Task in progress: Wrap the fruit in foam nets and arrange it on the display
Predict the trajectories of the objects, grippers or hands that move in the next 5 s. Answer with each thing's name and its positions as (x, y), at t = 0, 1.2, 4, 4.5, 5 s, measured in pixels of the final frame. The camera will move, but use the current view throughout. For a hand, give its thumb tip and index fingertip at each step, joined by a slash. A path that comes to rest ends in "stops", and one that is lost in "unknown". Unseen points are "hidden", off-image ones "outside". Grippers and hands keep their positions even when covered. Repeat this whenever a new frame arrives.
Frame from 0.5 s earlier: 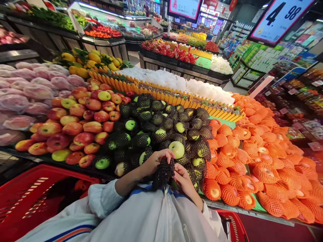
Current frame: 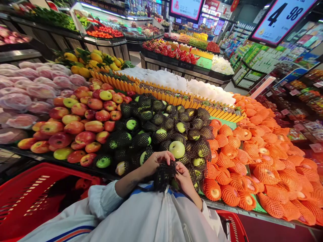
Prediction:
black foam net: (165, 175) (173, 161) (181, 160) (191, 176) (178, 181)
green apple: (177, 149) (177, 149) (177, 171) (181, 179) (178, 167)
left hand: (171, 167)/(167, 164) (169, 150)/(171, 147) unknown
right hand: (173, 169)/(172, 169) (186, 154)/(187, 153) (192, 159)/(188, 156) (194, 163)/(193, 163) (174, 186)/(185, 157)

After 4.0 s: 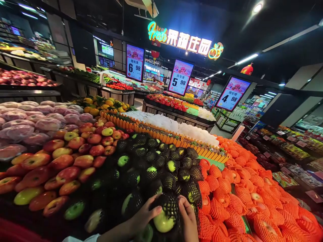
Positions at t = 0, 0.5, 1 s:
black foam net: (169, 204) (179, 225) (165, 232)
green apple: (164, 218) (168, 227) (165, 211)
right hand: (181, 202)/(177, 199) (183, 206)/(182, 208) (159, 239)/(174, 198)

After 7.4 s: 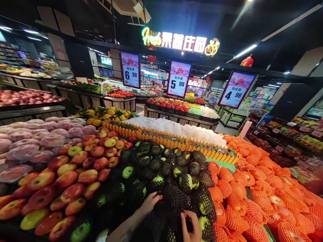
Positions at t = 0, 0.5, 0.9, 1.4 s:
black foam net: (175, 200) (177, 204) (178, 207) (183, 212)
right hand: (183, 215)/(182, 214) (190, 214)/(191, 211) (186, 216)/(189, 209) (188, 216)/(192, 204)

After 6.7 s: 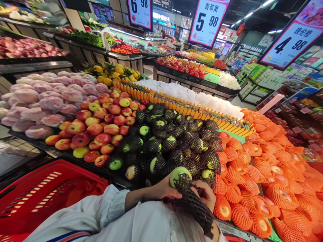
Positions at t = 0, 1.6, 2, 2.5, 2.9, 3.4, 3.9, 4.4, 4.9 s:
black foam net: (194, 204) (193, 192) (186, 193) (189, 177) (193, 169) (190, 144) (181, 120) hidden hidden
green apple: (180, 179) (190, 188) (186, 191) (189, 175) (194, 167) (190, 142) (180, 120) hidden hidden
left hand: (182, 203)/(187, 177) (179, 190)/(188, 188) (178, 176)/(177, 192) (188, 156)/(188, 157) (188, 150)/(190, 168) (188, 142)/(189, 145) (177, 126)/(179, 115) (165, 115)/(162, 104) (154, 100)/(146, 97)
right hand: (192, 185)/(192, 187) (204, 184)/(194, 175) (188, 205)/(188, 172) (187, 189)/(193, 168) unknown

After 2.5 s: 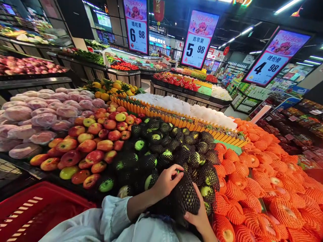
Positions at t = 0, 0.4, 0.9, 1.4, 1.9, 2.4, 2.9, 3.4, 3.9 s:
black foam net: (186, 197) (190, 188) (185, 160) (177, 133) hidden hidden hidden hidden hidden
green apple: (186, 196) (190, 186) (186, 158) (175, 133) hidden hidden hidden hidden hidden
green apple in black net: hidden hidden hidden hidden hidden (142, 111) (137, 128) (137, 131) (137, 131)
green apple in black net: hidden hidden (156, 137) (156, 137) (156, 137) (156, 137) (156, 137) (157, 137) (145, 124)
left hand: (183, 173)/(183, 174) (183, 168)/(187, 187) (183, 158)/(184, 161) (173, 140)/(174, 129) (161, 129)/(158, 118) (150, 115)/(142, 111) (159, 127)/(151, 121) (157, 147)/(159, 136) (150, 129)/(142, 121)

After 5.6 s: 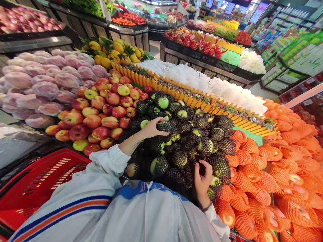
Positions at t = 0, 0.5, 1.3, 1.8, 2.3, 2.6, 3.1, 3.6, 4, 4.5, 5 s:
green apple in black net: (164, 126) (183, 166) (170, 159) (183, 107) (201, 117) (205, 120) (198, 117) stops
green apple in black net: hidden hidden hidden hidden hidden hidden hidden (157, 145) (157, 134) (169, 104) (173, 109)
left hand: (168, 134)/(167, 122) (183, 180)/(188, 156) (162, 144)/(179, 155) (176, 99)/(183, 103) (198, 121)/(205, 113) (201, 123)/(204, 110) (190, 119)/(192, 114) (157, 154)/(162, 136) (160, 136)/(160, 127) (174, 111)/(171, 96) (175, 128)/(179, 121)
right hand: (198, 165)/(199, 162) (199, 172)/(195, 163) (190, 171)/(190, 170) (196, 167)/(195, 168) stops

